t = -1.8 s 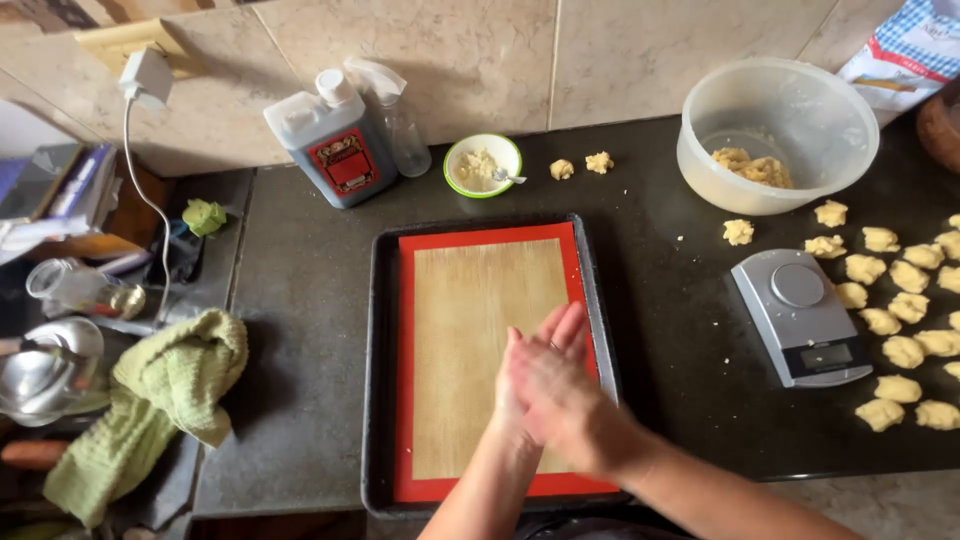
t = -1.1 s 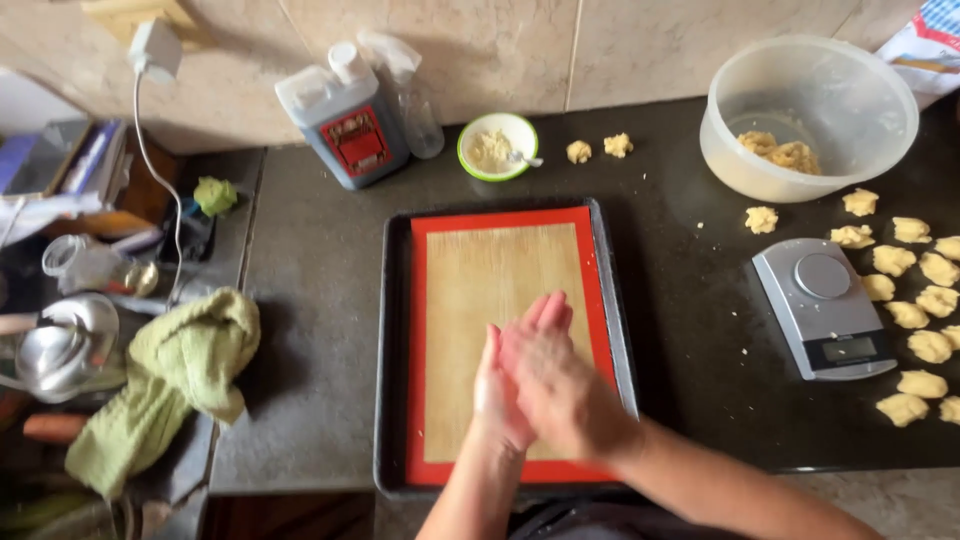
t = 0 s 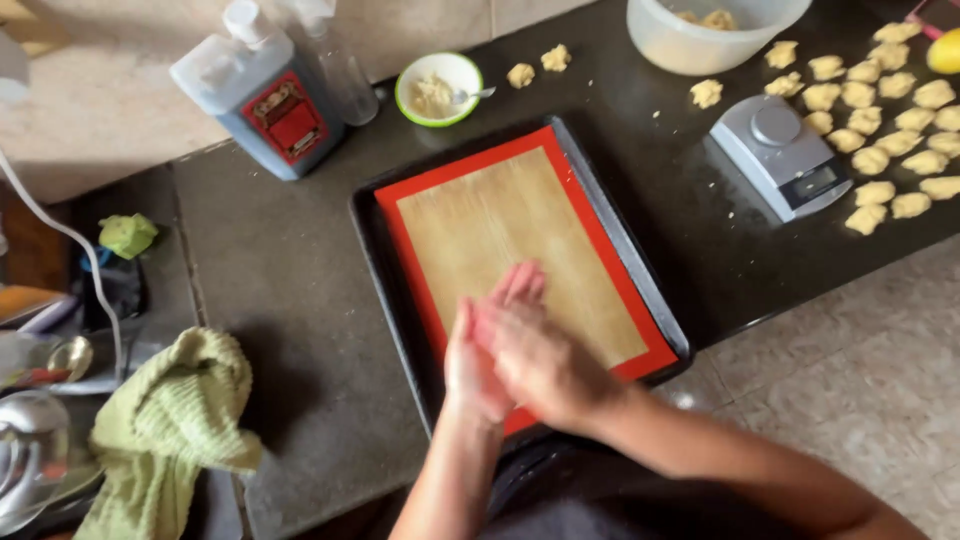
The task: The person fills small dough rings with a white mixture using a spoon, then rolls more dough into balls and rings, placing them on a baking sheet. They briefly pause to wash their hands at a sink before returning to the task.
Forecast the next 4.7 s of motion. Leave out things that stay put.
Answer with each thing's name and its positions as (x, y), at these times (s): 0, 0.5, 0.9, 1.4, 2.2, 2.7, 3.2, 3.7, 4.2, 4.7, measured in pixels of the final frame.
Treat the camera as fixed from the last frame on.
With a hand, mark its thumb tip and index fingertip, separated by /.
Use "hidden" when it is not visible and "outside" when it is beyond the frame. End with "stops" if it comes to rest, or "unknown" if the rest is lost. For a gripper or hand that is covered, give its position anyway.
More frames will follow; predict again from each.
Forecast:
small piece of yellow dough: hidden hidden (548, 333) (648, 322) (648, 314) (639, 329) (638, 335) (641, 338) (636, 324) hidden
left hand: (470, 308)/(552, 281) (493, 304)/(542, 277) (490, 292)/(547, 271) (384, 208)/(383, 217) (387, 215)/(373, 207) (396, 216)/(356, 184) (521, 366)/(514, 296) (562, 390)/(552, 332) (605, 285)/(622, 282) (603, 286)/(627, 285)
right hand: (493, 354)/(477, 323) (516, 347)/(504, 316) (513, 344)/(516, 305) (631, 326)/(636, 305) (634, 321)/(638, 303) (631, 364)/(638, 310) (642, 402)/(641, 338) (645, 372)/(642, 331) (644, 328)/(645, 316) (618, 360)/(579, 306)

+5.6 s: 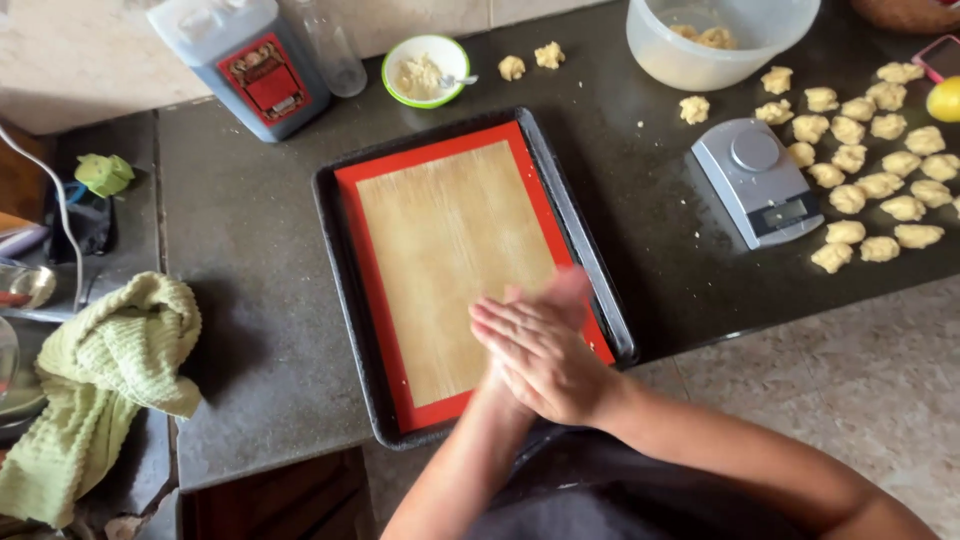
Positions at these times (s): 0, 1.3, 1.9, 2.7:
left hand: (501, 286)/(547, 270) (549, 388)/(545, 325) stops
right hand: (512, 340)/(500, 289) (584, 375)/(589, 320) (582, 413)/(577, 339) (702, 128)/(687, 117)

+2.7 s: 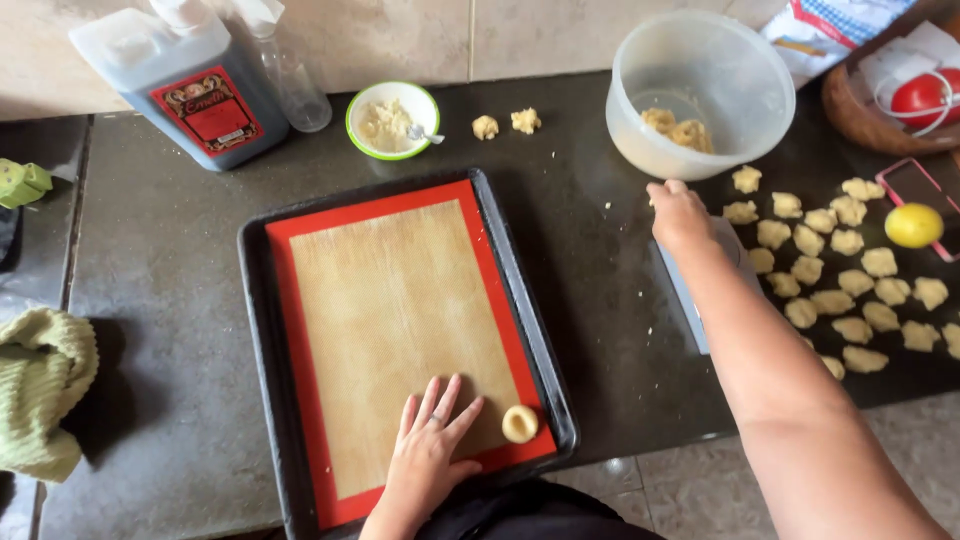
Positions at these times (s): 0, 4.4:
left hand: (477, 472)/(481, 397) (412, 356)/(465, 348)
right hand: (667, 211)/(654, 196) (405, 420)/(395, 382)

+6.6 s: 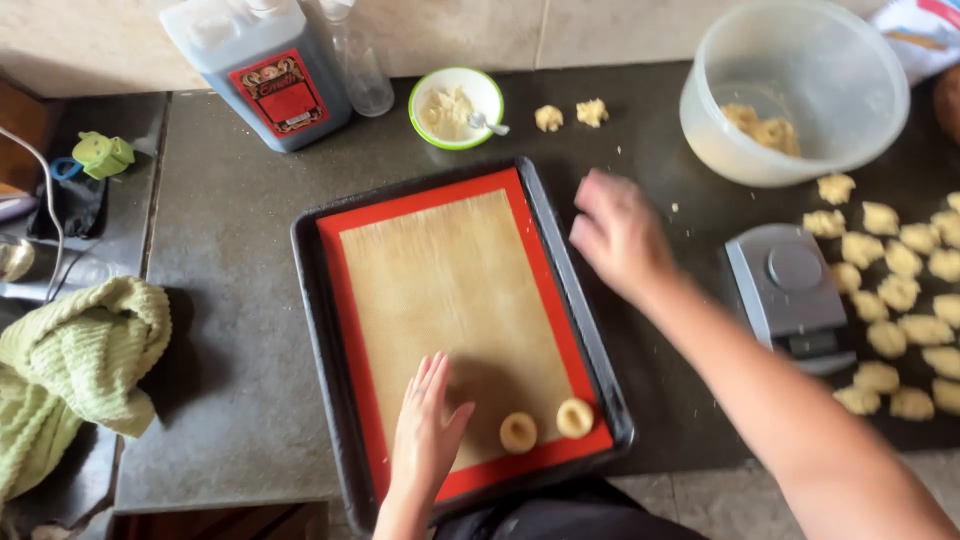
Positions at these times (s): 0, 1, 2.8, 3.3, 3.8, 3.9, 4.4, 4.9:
small piece of yellow dough: (591, 112) (505, 363) hidden hidden hidden hidden hidden (424, 471)
left hand: (468, 407)/(446, 360) (490, 320)/(505, 322) (379, 405)/(389, 419) (369, 388)/(431, 367) (359, 393)/(425, 364) (369, 397)/(432, 370) (381, 411)/(450, 387) (387, 392)/(432, 408)
right hand: (580, 229)/(581, 201) (493, 381)/(490, 327) (330, 493)/(305, 442) (343, 493)/(326, 449) (341, 523)/(339, 473) (361, 498)/(358, 452) (367, 500)/(359, 461) (403, 479)/(401, 424)

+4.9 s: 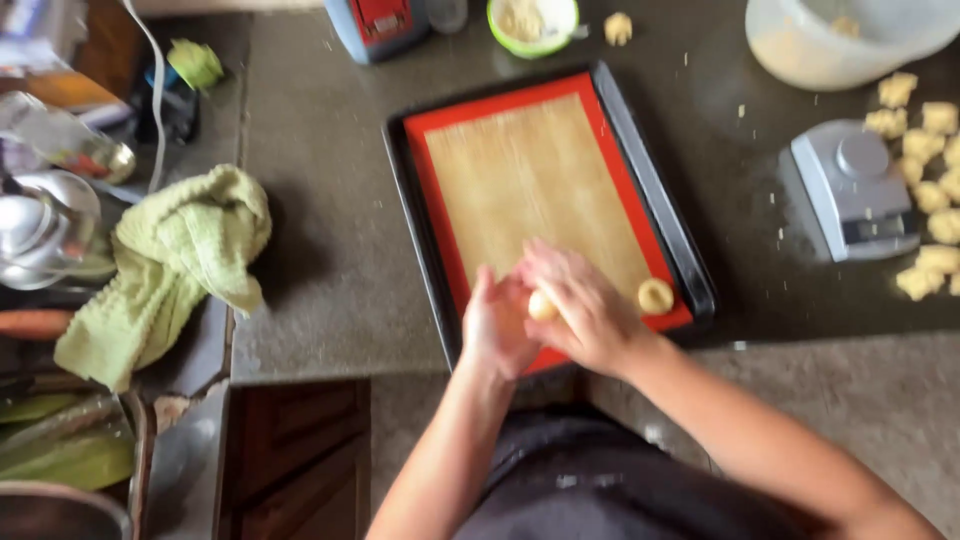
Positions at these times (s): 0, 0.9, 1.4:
small piece of yellow dough: (542, 306) (557, 321) (555, 320)
left hand: (490, 255)/(537, 262) (516, 291)/(493, 257) (509, 282)/(482, 247)
right hand: (519, 317)/(521, 261) (566, 382)/(562, 322) (560, 378)/(556, 318)

